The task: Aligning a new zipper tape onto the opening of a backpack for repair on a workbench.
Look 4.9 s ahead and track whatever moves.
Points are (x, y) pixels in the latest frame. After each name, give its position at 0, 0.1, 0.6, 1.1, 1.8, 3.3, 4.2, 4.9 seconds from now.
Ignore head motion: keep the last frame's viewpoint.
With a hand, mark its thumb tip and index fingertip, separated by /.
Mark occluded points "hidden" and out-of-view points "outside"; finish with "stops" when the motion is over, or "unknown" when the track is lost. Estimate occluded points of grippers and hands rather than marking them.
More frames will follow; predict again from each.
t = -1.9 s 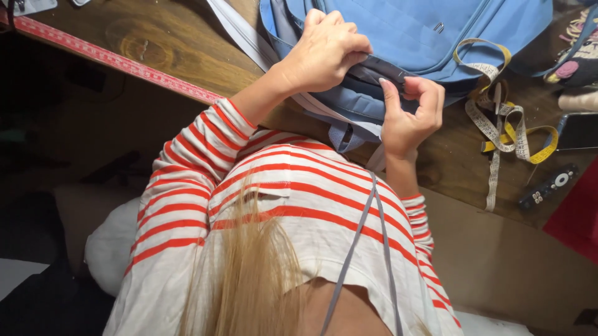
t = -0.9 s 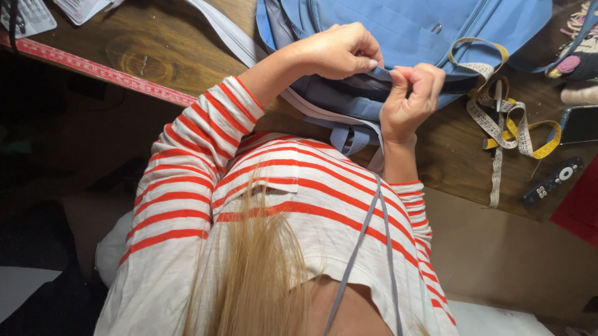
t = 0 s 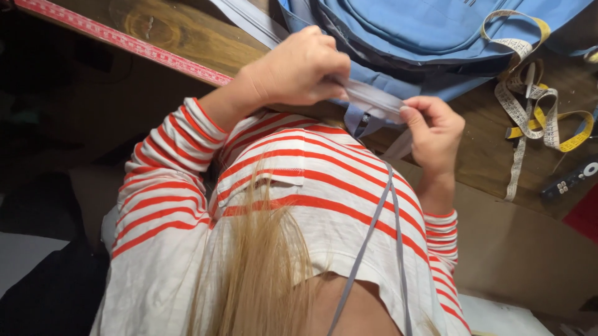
blue backpack: (425, 39) (425, 39) (425, 39) (425, 39) (426, 26) (423, 10) (416, 9) (421, 11)
long light grey zipper tape: (355, 91) (354, 85) (341, 62) (340, 56) (363, 64) (367, 56) (371, 61) (381, 63)
left hand: (346, 96)/(336, 79) (345, 81)/(322, 70) (304, 34)/(281, 38) (290, 30)/(300, 13) (383, 40)/(383, 45) (377, 42)/(377, 57) (383, 36)/(367, 53) (379, 53)/(373, 60)
right hand: (405, 105)/(404, 105) (404, 104)/(407, 96) (416, 120)/(430, 94) (413, 96)/(412, 82) (395, 67)/(387, 62) (398, 58)/(391, 63) (402, 62)/(392, 67) (401, 69)/(392, 74)

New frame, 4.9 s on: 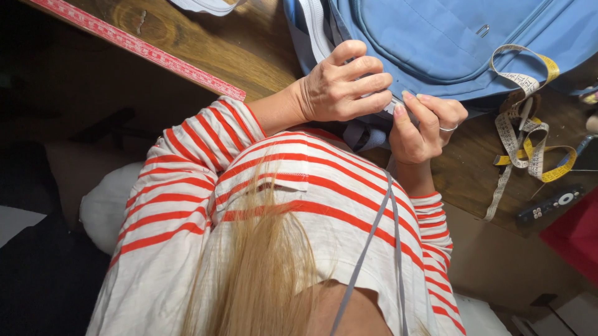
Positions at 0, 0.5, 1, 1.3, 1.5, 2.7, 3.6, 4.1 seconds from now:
long light grey zipper tape: (388, 105) (393, 109) (402, 107) (402, 108) (403, 107) (397, 94) (395, 81) (405, 68)
left hand: (388, 93)/(380, 94) (393, 92)/(384, 100) (394, 87)/(386, 99) (396, 85)/(390, 93) (397, 83)/(387, 92) (397, 74)/(389, 82) (398, 79)/(396, 71) (395, 67)/(384, 58)
right hand: (406, 106)/(397, 110) (411, 102)/(410, 104) (419, 84)/(418, 93) (418, 84)/(417, 92) (418, 84)/(416, 91) (416, 96)/(411, 98) (409, 85)/(414, 83) (404, 78)/(419, 65)

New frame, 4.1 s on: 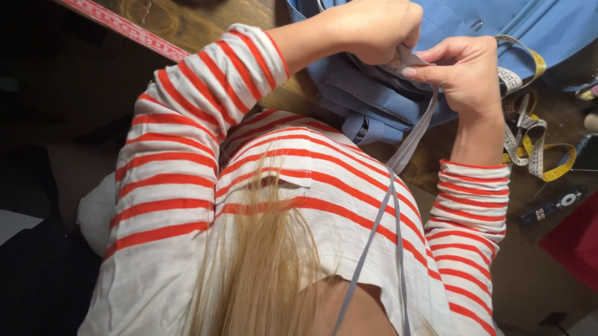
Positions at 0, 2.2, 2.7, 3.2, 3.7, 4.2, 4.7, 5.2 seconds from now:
left hand: (394, 63)/(384, 54) (390, 66)/(386, 65) (388, 63)/(386, 69) (385, 61)/(385, 69) (386, 65)/(382, 66) (391, 70)/(381, 69) (385, 73)/(388, 72) (382, 71)/(387, 68)
right hand: (403, 72)/(417, 60) (421, 91)/(411, 88) (423, 64)/(420, 71) (422, 61)/(421, 69) (420, 60)/(419, 66) (414, 56)/(414, 60) (410, 55)/(411, 61) (415, 60)/(415, 62)

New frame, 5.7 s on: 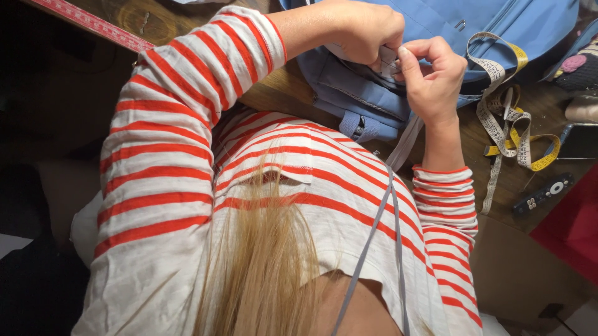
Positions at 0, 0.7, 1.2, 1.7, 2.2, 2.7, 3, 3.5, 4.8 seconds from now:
blue backpack: (417, 51) (414, 51) (413, 51) (413, 52) (412, 52) (413, 51) (415, 49) (421, 55) (426, 65)
long light grey zipper tape: (388, 62) (386, 63) (386, 63) (384, 66) (384, 66) (387, 63) (389, 61) (412, 40) (394, 82)
left hand: (375, 69)/(379, 66) (375, 70)/(380, 65) (376, 70)/(369, 60) (375, 71)/(371, 65) (373, 70)/(372, 65) (377, 70)/(378, 61) (379, 66)/(379, 60) (398, 44)/(399, 38) (398, 59)/(399, 60)
right hand: (402, 49)/(404, 55) (402, 60)/(404, 60) (407, 53)/(406, 57) (401, 54)/(403, 61) (398, 57)/(401, 61) (399, 59)/(400, 59) (403, 60)/(403, 53) (427, 178)/(420, 180) (468, 142)/(464, 122)

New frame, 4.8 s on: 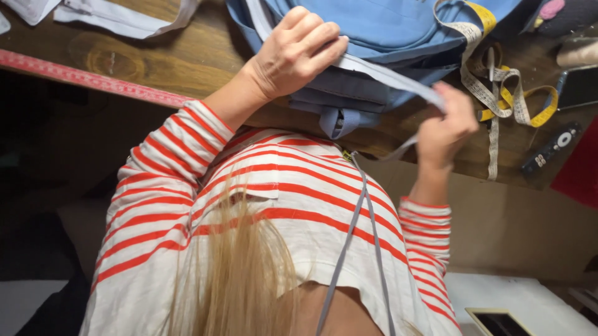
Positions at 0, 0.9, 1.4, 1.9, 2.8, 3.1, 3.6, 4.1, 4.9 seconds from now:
blue backpack: (369, 42) (359, 33) (362, 24) (369, 23) (365, 23) (367, 21) (369, 26) stops
long light grey zipper tape: (350, 63) (307, 30) (325, 17) (327, 23) (339, 68) (302, 37) (292, 40) (319, 63) (292, 47)
yellow and white measuring tape: (495, 79) (529, 46) (520, 72) stops
left hand: (339, 42)/(342, 43) (309, 30)/(302, 28) (333, 21)/(320, 24) (323, 56)/(320, 14) (328, 75)/(355, 32) (370, 50)/(359, 60) (365, 56)/(356, 65) (329, 33)/(340, 71) (346, 66)/(342, 63)
right hand: (445, 108)/(436, 88) (527, 63)/(589, 43) (346, 63)/(333, 57) (337, 58)/(339, 50) (398, 70)/(400, 59) (403, 70)/(402, 64) (365, 63)/(372, 58) (359, 66)/(370, 70) (360, 63)/(368, 68)

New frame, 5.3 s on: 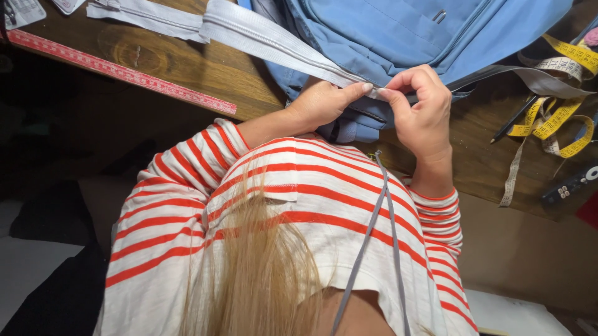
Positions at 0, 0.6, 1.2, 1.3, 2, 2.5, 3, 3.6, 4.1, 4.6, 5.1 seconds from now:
long light grey zipper tape: (313, 62) (307, 65) (304, 73) (302, 71) (307, 62) (309, 63) (308, 59) (308, 60) (311, 58) (300, 68) (297, 69)
left hand: (378, 85)/(363, 88) (379, 81)/(367, 82) (371, 86)/(364, 81) (366, 88)/(366, 82) (368, 82)/(358, 98) (378, 77)/(364, 97) (377, 82)/(358, 106) (377, 81)/(359, 106) (357, 88)/(355, 98) (355, 80)/(356, 100) (354, 80)/(356, 100)
right hand: (382, 85)/(390, 90) (377, 84)/(382, 83) (391, 76)/(392, 85) (401, 78)/(403, 86) (403, 119)/(404, 128) (385, 93)/(392, 91) (386, 99)/(393, 95) (397, 100)/(395, 97) (399, 147)/(406, 150) (374, 81)/(380, 75) (367, 88)/(376, 79)

